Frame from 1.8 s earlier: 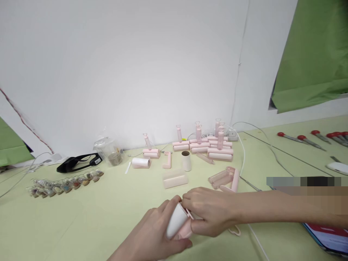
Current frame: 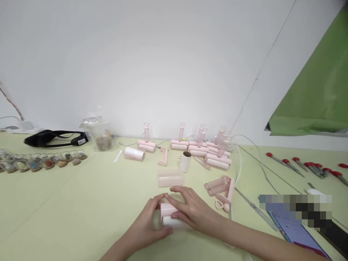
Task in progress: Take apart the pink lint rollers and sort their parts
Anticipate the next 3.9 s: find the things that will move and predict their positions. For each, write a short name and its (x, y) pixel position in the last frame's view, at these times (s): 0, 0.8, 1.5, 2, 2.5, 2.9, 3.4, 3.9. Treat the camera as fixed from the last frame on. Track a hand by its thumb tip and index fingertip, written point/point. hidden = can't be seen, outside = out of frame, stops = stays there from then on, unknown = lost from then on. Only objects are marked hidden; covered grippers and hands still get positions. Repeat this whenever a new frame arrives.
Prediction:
white lint roll: (174, 221) (184, 222) (184, 225) (184, 229) (193, 231) (188, 230) stops
pink roller frame: (173, 210) (184, 211) (180, 215) (179, 220) (194, 221) stops
translucent roller cover: (177, 227) (184, 227) (184, 230) (185, 235) (195, 237) (189, 235) (189, 236) (191, 234)
translucent pink handle tube: (214, 184) (198, 182) (190, 198) (180, 203) (185, 199) (183, 198) (185, 203) (188, 210)
pink heart-loop cap: (230, 239) (230, 239) (230, 239) (230, 239) (226, 233) (194, 187) stops
left hand: (167, 229)/(165, 195) (172, 226)/(178, 207) (173, 231)/(172, 207) (172, 235)/(169, 222) (207, 206)/(196, 198) (199, 202)/(195, 197) (197, 204)/(191, 195) (188, 185)/(195, 200)
right hand: (176, 214)/(166, 198) (201, 182)/(193, 169) (188, 198)/(190, 195) (198, 201)/(192, 182) (232, 230)/(225, 237) (197, 191)/(187, 190) (182, 191)/(180, 191) (179, 189)/(163, 195)

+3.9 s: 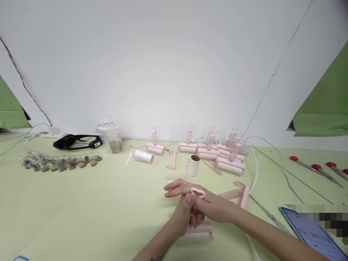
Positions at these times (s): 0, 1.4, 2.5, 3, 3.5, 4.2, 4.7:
white lint roll: (195, 237) hidden (189, 247) (200, 141) (192, 149) (187, 156) (187, 156)
pink roller frame: (197, 228) hidden (187, 235) (202, 134) (195, 143) (189, 151) (189, 151)
translucent roller cover: (195, 241) hidden (190, 252) (200, 145) (192, 152) (185, 158) (185, 158)
translucent pink handle tube: (194, 216) hidden (190, 223) (218, 126) (202, 135) (190, 141) (190, 141)
pink heart-loop cap: (197, 193) (198, 217) (189, 207) (234, 113) (211, 122) (191, 130) (191, 130)
white lint roll: (144, 156) (144, 156) (144, 156) (144, 156) (144, 156) (142, 158) (196, 210)
translucent roller cover: (144, 159) (144, 159) (144, 159) (144, 159) (144, 159) (141, 162) (189, 223)
left hand: (193, 192)/(201, 206) (188, 200)/(181, 208) (182, 253)/(184, 218) (157, 197)/(152, 179) (149, 181)/(146, 172) (151, 161)/(132, 154) (202, 237)/(204, 186)
right hand: (184, 195)/(168, 200) (190, 220)/(166, 220) (199, 246)/(190, 216) (205, 135)/(203, 129) unknown

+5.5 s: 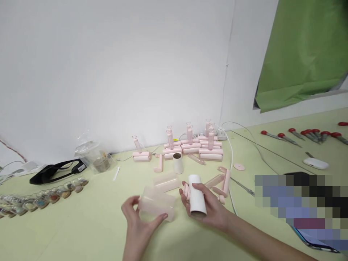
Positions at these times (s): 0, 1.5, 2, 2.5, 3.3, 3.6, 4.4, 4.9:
white lint roll: (196, 195) (188, 200) (182, 203) (187, 203) (176, 202) (171, 203) (182, 201) (184, 210)
pink roller frame: (226, 183) (226, 183) (226, 183) (226, 183) (226, 183) (221, 183) (200, 202) (197, 216)
left hand: (162, 212)/(142, 193) (182, 198)/(185, 190) unknown
right hand: (191, 185)/(186, 183) (183, 212)/(180, 202) (188, 191)/(178, 197) (198, 237)/(180, 185) (207, 188)/(199, 173) (222, 189)/(226, 195) (193, 173)/(192, 187) (190, 190)/(183, 188)

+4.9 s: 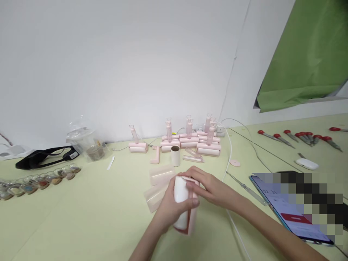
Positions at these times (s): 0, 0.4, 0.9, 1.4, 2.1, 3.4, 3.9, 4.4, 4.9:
white lint roll: (182, 202) (175, 219) (172, 227) (173, 201) (182, 205) (185, 211) (186, 212) (185, 214) (183, 215)
translucent roller cover: (156, 197) (156, 197) (156, 197) (156, 197) (184, 213) (184, 217) (185, 217) (185, 218) (184, 220)
pink roller frame: (192, 208) (182, 232) (179, 242) (183, 199) (179, 195) (185, 201) (184, 203) (180, 205) (181, 205)
translucent pink handle tube: (192, 159) (192, 159) (192, 159) (192, 159) (192, 159) (193, 158) (191, 187) (191, 192) (181, 193)
left hand: (198, 201)/(186, 177) (187, 251)/(189, 211) (181, 256)/(184, 222) (189, 220)/(174, 178) (179, 217)/(175, 193) (175, 222)/(172, 191) (176, 221)/(174, 197) (175, 223)/(168, 187) (170, 229)/(159, 176)
right hand: (188, 183)/(181, 180) (195, 223)/(191, 220) (193, 225)/(189, 227) (183, 197)/(183, 189) (174, 199)/(168, 189) (188, 162)/(193, 161) (185, 188)/(190, 187) (187, 197)/(190, 194) (209, 152)/(205, 154)

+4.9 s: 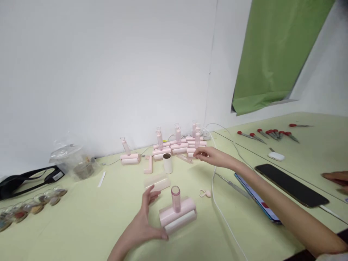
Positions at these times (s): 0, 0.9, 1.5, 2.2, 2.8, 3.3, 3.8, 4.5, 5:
white lint roll: (180, 222) (182, 222) (180, 223) (125, 210) (127, 186) (122, 190) stops
translucent roller cover: (181, 227) (182, 227) (181, 228) (126, 216) (129, 189) (123, 194) stops
pink roller frame: (177, 212) (183, 212) (180, 214) (125, 200) (126, 180) (119, 184) stops
translucent pink handle tube: (176, 199) (177, 197) (177, 204) (113, 193) (116, 174) stops
pink heart-loop cap: (205, 194) (174, 186) (174, 186) (102, 179) (112, 164) stops
white lint roll: (167, 163) (167, 163) (167, 163) (167, 163) (167, 163) (167, 163) (166, 164) (155, 178) (158, 176)
translucent roller cover: (157, 183) (157, 183) (157, 183) (157, 183) (159, 190) (173, 199) (173, 202) stops
pink round end cap: (222, 164) (222, 164) (222, 164) (222, 164) (222, 164) (219, 161) (217, 155) (161, 168) (156, 169)
left hand: (169, 239)/(154, 186) (190, 191)/(184, 187) (169, 197)/(182, 197) (117, 173)/(113, 187) (129, 175)/(123, 172) (168, 205)/(159, 182) (171, 170)/(167, 165) (162, 186)/(158, 174) (158, 181)/(161, 172)
right hand: (198, 157)/(194, 159) (173, 186)/(168, 191) (171, 190)/(165, 193) (153, 162)/(148, 165) (160, 199)/(151, 183) (212, 163)/(210, 161) (212, 155)/(212, 155) (166, 174)/(159, 169) (162, 185)/(156, 167)

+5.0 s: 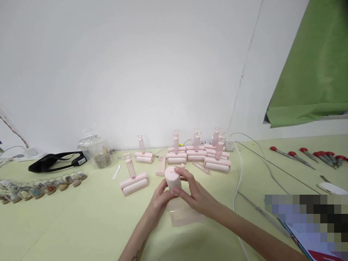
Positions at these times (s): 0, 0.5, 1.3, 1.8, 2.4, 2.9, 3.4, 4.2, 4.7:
white lint roll: (173, 181) (146, 181) (173, 201) (177, 206) (168, 214) (182, 223) (184, 213) (188, 216) (181, 227)
pink roller frame: (162, 167) (162, 168) (189, 196) (190, 200) (180, 219) (189, 237) (193, 211) (185, 204) (183, 215)
translucent roller cover: (186, 213) (186, 213) (186, 213) (186, 213) (186, 213) hidden hidden (194, 225) (189, 230)
pink round end cap: (172, 173) (162, 180) (182, 214) (185, 222) hidden hidden hidden hidden hidden
left hand: (173, 188)/(176, 177) (131, 173)/(152, 170) (159, 176)/(178, 188) (165, 178)/(184, 190) (187, 206)/(176, 182) (194, 251)/(191, 216) (191, 222)/(190, 200) (184, 233)/(182, 201) (182, 234)/(180, 212)
right hand: (176, 192)/(172, 172) (157, 170)/(154, 166) (182, 164)/(181, 180) (181, 167)/(180, 181) (183, 192)/(177, 190) (201, 223)/(198, 228) (195, 210)/(191, 204) (182, 207)/(171, 199) (180, 221)/(170, 211)

